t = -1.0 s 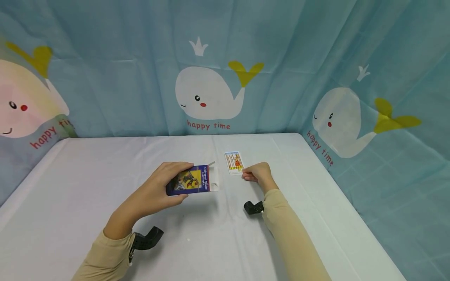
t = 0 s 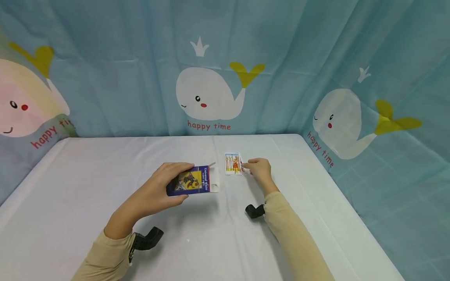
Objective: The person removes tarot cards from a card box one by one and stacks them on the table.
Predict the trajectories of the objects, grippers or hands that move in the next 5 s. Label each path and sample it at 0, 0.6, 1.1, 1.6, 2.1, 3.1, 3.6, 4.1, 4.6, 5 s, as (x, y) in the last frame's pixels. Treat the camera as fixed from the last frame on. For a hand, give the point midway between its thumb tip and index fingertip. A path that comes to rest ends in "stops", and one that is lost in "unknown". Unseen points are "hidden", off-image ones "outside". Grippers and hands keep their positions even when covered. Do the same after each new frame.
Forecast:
right hand: (241, 164) (227, 167) (229, 164) (225, 164) (225, 164) (227, 158) (228, 165) (221, 173) (214, 178) (214, 177)

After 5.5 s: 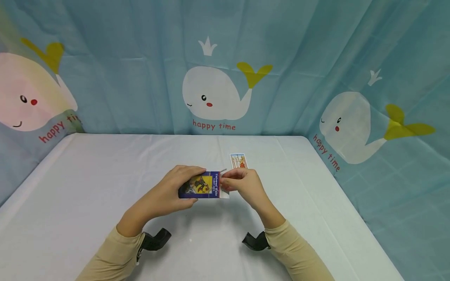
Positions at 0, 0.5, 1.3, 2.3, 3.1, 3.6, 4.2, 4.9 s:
blue tarot card box: (201, 185) (202, 186) (199, 182) (198, 183) (196, 181) (194, 180) (192, 178) (190, 177)
tarot card with figure carrying bundled wands: hidden hidden (223, 183) (226, 183) (230, 182) stops
left hand: (196, 186) (197, 187) (193, 183) (193, 184) (190, 182) (189, 181) (187, 181) (184, 178)
right hand: (216, 180) (217, 181) (223, 178) (231, 173) (239, 172) (243, 172) (246, 178) (249, 189)

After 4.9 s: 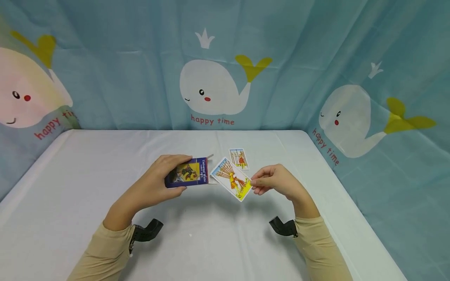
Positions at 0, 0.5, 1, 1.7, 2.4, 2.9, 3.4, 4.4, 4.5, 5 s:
tarot card with figure carrying bundled wands: (231, 180) (245, 155) (244, 152) (240, 155) (239, 158) stops
right hand: (248, 184) (256, 166) (252, 163) (247, 163) (245, 165) stops

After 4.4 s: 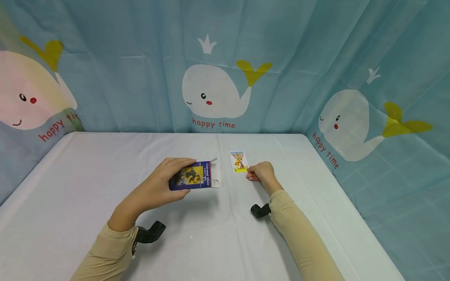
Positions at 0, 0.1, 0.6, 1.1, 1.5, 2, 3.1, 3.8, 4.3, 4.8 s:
blue tarot card box: (192, 175) (192, 175) (192, 175) (192, 175) (193, 176) (193, 177) (196, 179) (199, 181) stops
left hand: (187, 177) (187, 177) (187, 178) (187, 177) (188, 178) (188, 178) (192, 180) (194, 182) stops
right hand: (246, 170) (246, 170) (245, 170) (247, 167) (242, 167) (233, 168) (220, 173) (216, 176) stops

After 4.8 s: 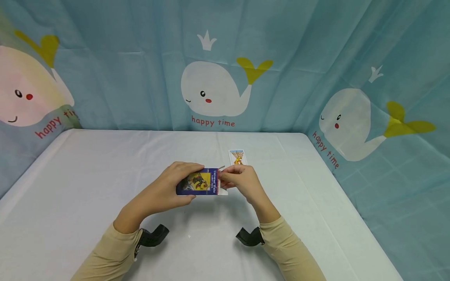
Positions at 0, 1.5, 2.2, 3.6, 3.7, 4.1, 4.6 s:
blue tarot card box: (199, 182) (192, 177) (194, 177) (191, 175) stops
yellow and red Empress tarot card: hidden (225, 177) (227, 178) (229, 183) (229, 183) (237, 165) (243, 149)
left hand: (194, 183) (188, 178) (189, 179) (185, 176) stops
right hand: (214, 176) (233, 170) (234, 168) (244, 185) (244, 186) (251, 174) (252, 160)

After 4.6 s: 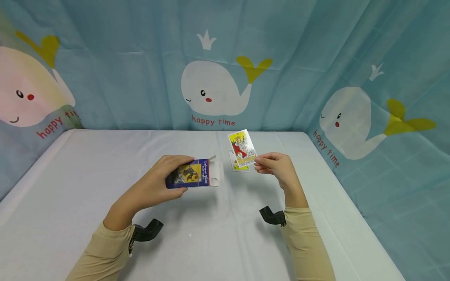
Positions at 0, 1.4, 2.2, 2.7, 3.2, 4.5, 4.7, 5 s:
blue tarot card box: (189, 173) (189, 173) (191, 173) (191, 174) (189, 173) (189, 163) (187, 160) (183, 158)
yellow and red Empress tarot card: (243, 148) (239, 157) stops
left hand: (185, 175) (185, 175) (186, 175) (185, 176) (184, 175) (182, 164) (179, 161) (176, 160)
right hand: (253, 159) (244, 166) (243, 168) (244, 168) (245, 167) (256, 168) stops

